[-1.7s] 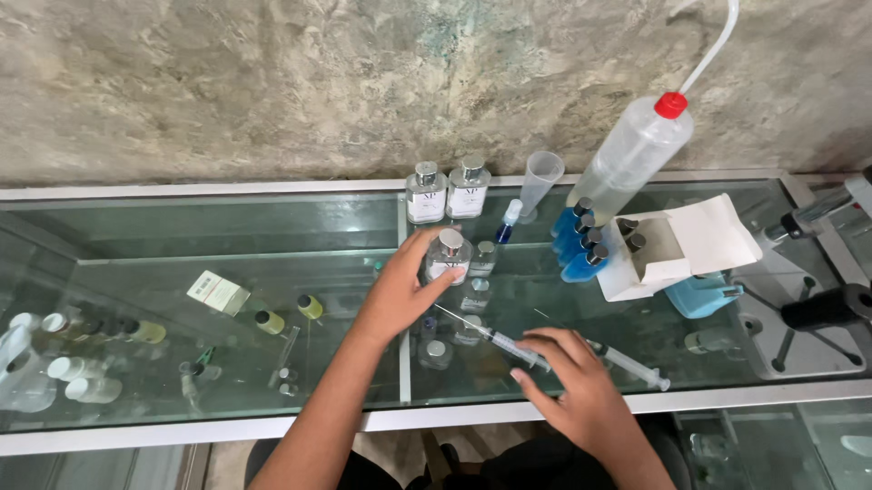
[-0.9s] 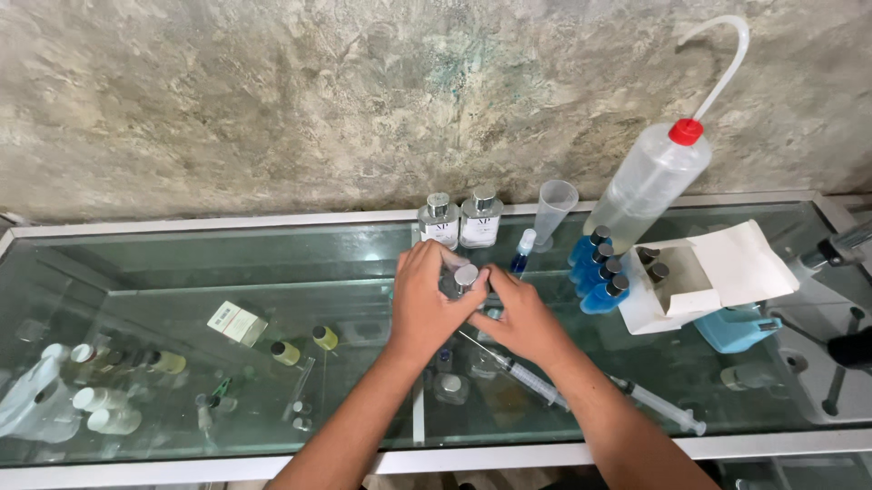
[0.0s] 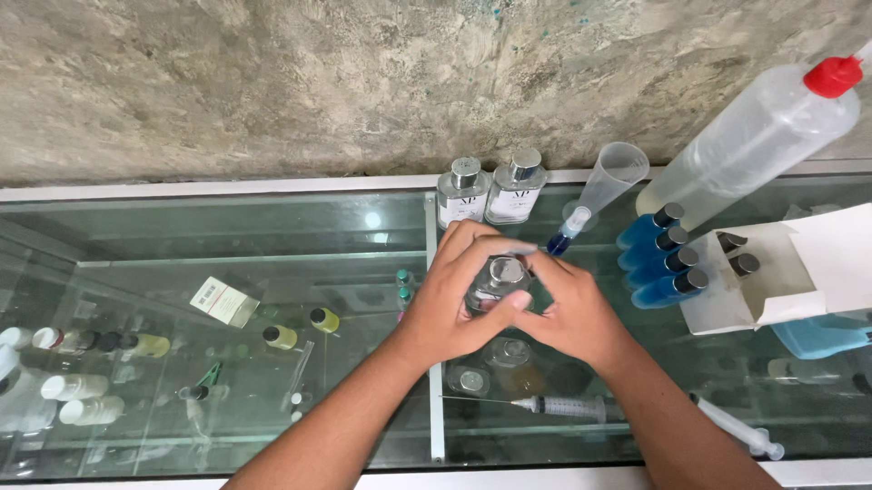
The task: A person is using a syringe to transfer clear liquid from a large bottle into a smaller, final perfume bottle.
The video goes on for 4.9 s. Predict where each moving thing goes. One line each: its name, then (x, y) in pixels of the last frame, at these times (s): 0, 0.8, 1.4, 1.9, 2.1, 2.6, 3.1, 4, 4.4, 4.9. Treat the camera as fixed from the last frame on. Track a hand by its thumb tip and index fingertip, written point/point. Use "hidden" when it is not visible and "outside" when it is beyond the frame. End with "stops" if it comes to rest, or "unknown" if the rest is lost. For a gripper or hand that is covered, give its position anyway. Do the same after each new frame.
clear glass perfume bottle with white label: (496, 286) (502, 286) (514, 283) (514, 283) (508, 287) stops
silver spray cap with dip tube: (507, 271) (405, 205) (332, 187) (338, 170) (374, 187) (404, 212) stops
clear plastic syringe with long needle: (567, 407) (567, 407) (567, 407) (567, 407) (567, 407) (567, 407) (572, 416) (736, 306) (814, 201) (709, 218)
left hand: (534, 298)/(532, 253) (429, 216)/(411, 202) (312, 185)/(326, 172) (343, 176)/(312, 163) (384, 191)/(369, 168) (418, 235)/(381, 198) (459, 252)/(461, 220) (465, 225)/(457, 171) (450, 224)/(451, 170) (520, 322)/(519, 240)
right hand: (504, 294)/(504, 263) (494, 308)/(510, 276) (510, 287)/(518, 252) (515, 294)/(526, 243) (508, 304)/(518, 252) (539, 298)/(546, 253) (584, 436)/(564, 408) (753, 321)/(739, 286) (836, 208)/(773, 236) (773, 201)/(692, 220)

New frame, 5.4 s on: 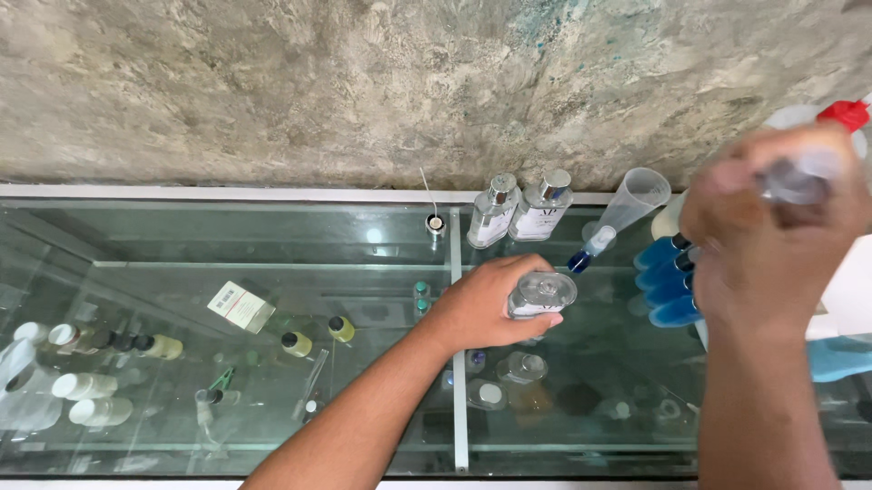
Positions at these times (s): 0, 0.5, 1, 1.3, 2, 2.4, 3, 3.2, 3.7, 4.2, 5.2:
clear glass perfume bottle with white label: (541, 295) (539, 295) (538, 295) (539, 295) (550, 310) (547, 313) (545, 311) (549, 310) (553, 314) stops
clear plastic syringe with long needle: (788, 184) hidden hidden hidden (740, 187) (608, 225) (602, 219) (604, 240) (608, 239) (610, 245) (680, 393)
left hand: (556, 320)/(549, 290) (550, 322)/(551, 281) (547, 323)/(550, 284) (550, 323)/(552, 284) (564, 338)/(546, 306) (559, 341)/(556, 307) (558, 340)/(554, 304) (559, 339)/(555, 304) (560, 344)/(555, 306) (563, 345)/(557, 306) (499, 318)/(501, 278)
right hand: (720, 158)/(741, 175) (573, 206)/(543, 186) (562, 214)/(547, 181) (538, 214)/(540, 168) (792, 175)/(730, 185) (634, 204)/(596, 208) (635, 189)/(577, 185) (649, 193)/(600, 206) (661, 189)/(631, 211) (676, 186)/(623, 195) (708, 427)/(713, 415)

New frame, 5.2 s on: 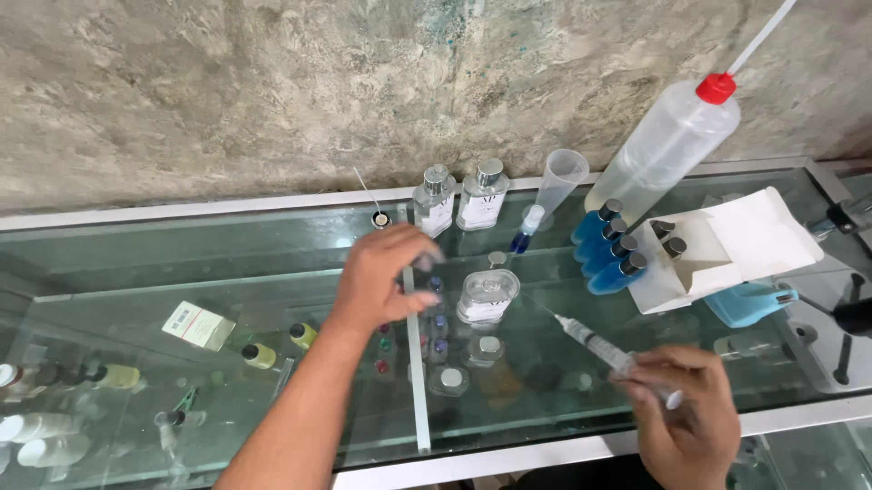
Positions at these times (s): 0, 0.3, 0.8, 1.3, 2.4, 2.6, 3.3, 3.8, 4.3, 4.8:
clear glass perfume bottle with white label: (486, 297) (486, 297) (486, 297) (485, 293) (487, 290) (486, 291) (468, 286) stops
silver spray cap with dip tube: (381, 220) (381, 220) (403, 214) (541, 214) (586, 237) (614, 226) (473, 257) (479, 264) (474, 260) (470, 261)
clear plastic syringe with long needle: (606, 351) (553, 354) (553, 343) stops
left hand: (431, 300)/(438, 265) (354, 222)/(339, 207) (421, 224)/(400, 192) (493, 320)/(456, 204) (502, 312)/(493, 280) (501, 313)/(492, 280) (496, 303)/(493, 272) (492, 314)/(478, 290) (493, 308)/(480, 287) (491, 304)/(473, 279)
right hand: (634, 379)/(637, 367) (571, 403)/(566, 380) (578, 295)/(549, 288) (540, 215)/(536, 195) (573, 239)/(561, 258) (598, 232)/(586, 246) (485, 269)/(466, 243) (468, 285)/(483, 270) (473, 291)/(475, 266) (481, 270)/(481, 270)

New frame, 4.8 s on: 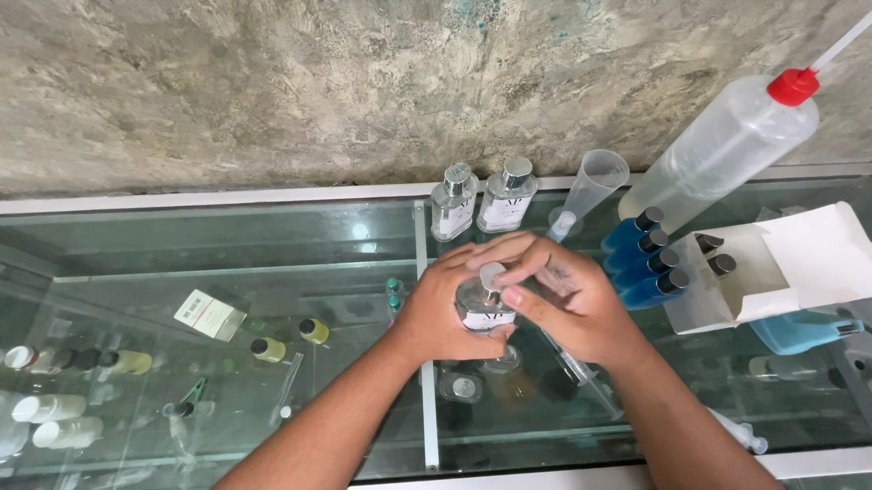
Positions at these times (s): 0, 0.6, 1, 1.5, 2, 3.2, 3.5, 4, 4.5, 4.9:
clear glass perfume bottle with white label: (484, 305) (478, 309) (474, 300) (366, 208) (395, 217) stops
silver spray cap with dip tube: (492, 279) (491, 289) (492, 288) (353, 184) (389, 191) stops
clear plastic syringe with long needle: (576, 369) (576, 369) (576, 369) (576, 369) (564, 343) (680, 430) outside outside (607, 217) (608, 221)
translucent plastic measuring cup: (595, 185) (595, 185) (595, 185) (595, 185) (595, 185) (641, 156) (670, 207) (537, 312) stops
left hand: (513, 325)/(494, 297) (502, 330)/(482, 302) (500, 312)/(471, 291) (390, 217)/(354, 204) (414, 230)/(391, 209) (641, 177)/(648, 128) (717, 235)/(711, 117) (562, 340)/(557, 299) (556, 330)/(545, 302) (558, 331)/(545, 307)
right hand: (504, 291)/(503, 291) (514, 303)/(500, 300) (484, 311)/(510, 299) (562, 274)/(560, 272) (567, 355)/(559, 337) (669, 441)/(672, 395) outside outside (666, 170)/(611, 234) (670, 179)/(617, 237)

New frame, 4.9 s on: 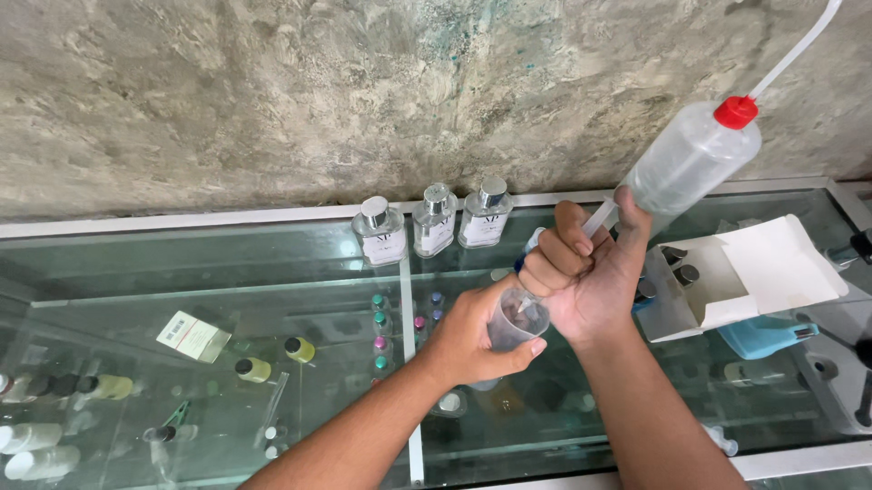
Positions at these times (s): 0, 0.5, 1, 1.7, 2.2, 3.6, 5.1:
clear plastic syringe with long needle: (579, 237) (578, 243) (580, 244) (583, 242) (572, 246) (585, 251) (525, 439)
translucent plastic measuring cup: (515, 321) (516, 321) (517, 322) (518, 323) (516, 322) (518, 325) (547, 295)
left hand: (538, 342)/(525, 320) (539, 342)/(524, 324) (540, 343)/(525, 322) (539, 344)/(525, 320) (540, 345)/(526, 319) (541, 348)/(528, 317) (536, 342)/(533, 265)
right hand: (634, 196)/(589, 251) (631, 198)/(592, 252) (621, 204)/(593, 252) (599, 221)/(591, 253) (614, 226)/(581, 235) (677, 212)/(584, 219) (500, 485)/(469, 477)

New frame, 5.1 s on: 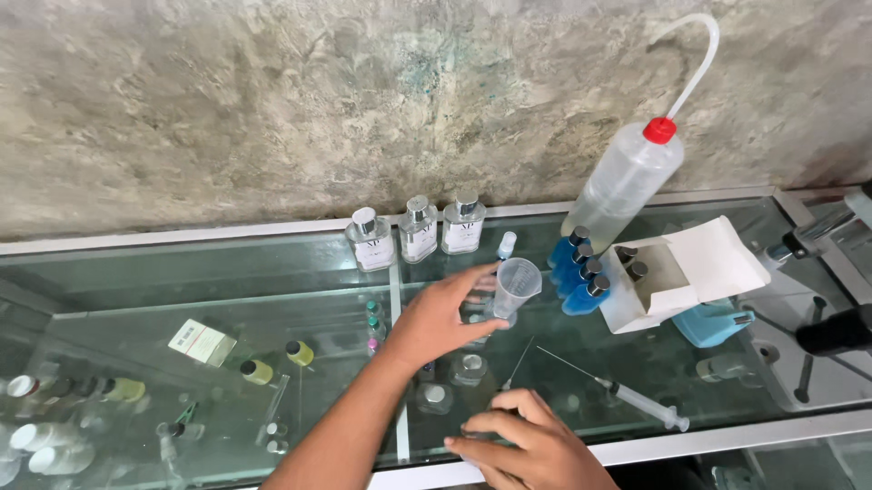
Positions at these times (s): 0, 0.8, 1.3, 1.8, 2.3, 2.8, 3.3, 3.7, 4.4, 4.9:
clear plastic syringe with long needle: (493, 411) (481, 411) (474, 416) stops
clear glass perfume bottle with white label: (418, 233) (422, 236) (442, 346) (455, 353) (446, 358) (454, 360) (454, 359) (454, 367) (459, 364) (449, 358)
silver spray cap: (417, 207) (430, 282) (438, 333) (454, 346) stops
left hand: (504, 330)/(501, 264) (426, 235)/(411, 209) (430, 368)/(434, 331) (451, 379)/(454, 341) (478, 358)/(449, 345) (459, 356)/(467, 311) (468, 328)/(460, 316) (466, 353)/(463, 314) (450, 353)/(472, 317) (469, 326)/(438, 341)
right hand: (471, 450)/(446, 444) (491, 441)/(458, 413) (455, 400)/(464, 329) (458, 382)/(463, 343) (460, 385)/(467, 344) (460, 384)/(470, 345) (465, 381)/(471, 351) (459, 384)/(470, 348) (459, 384)/(470, 350) (469, 387)/(471, 347)

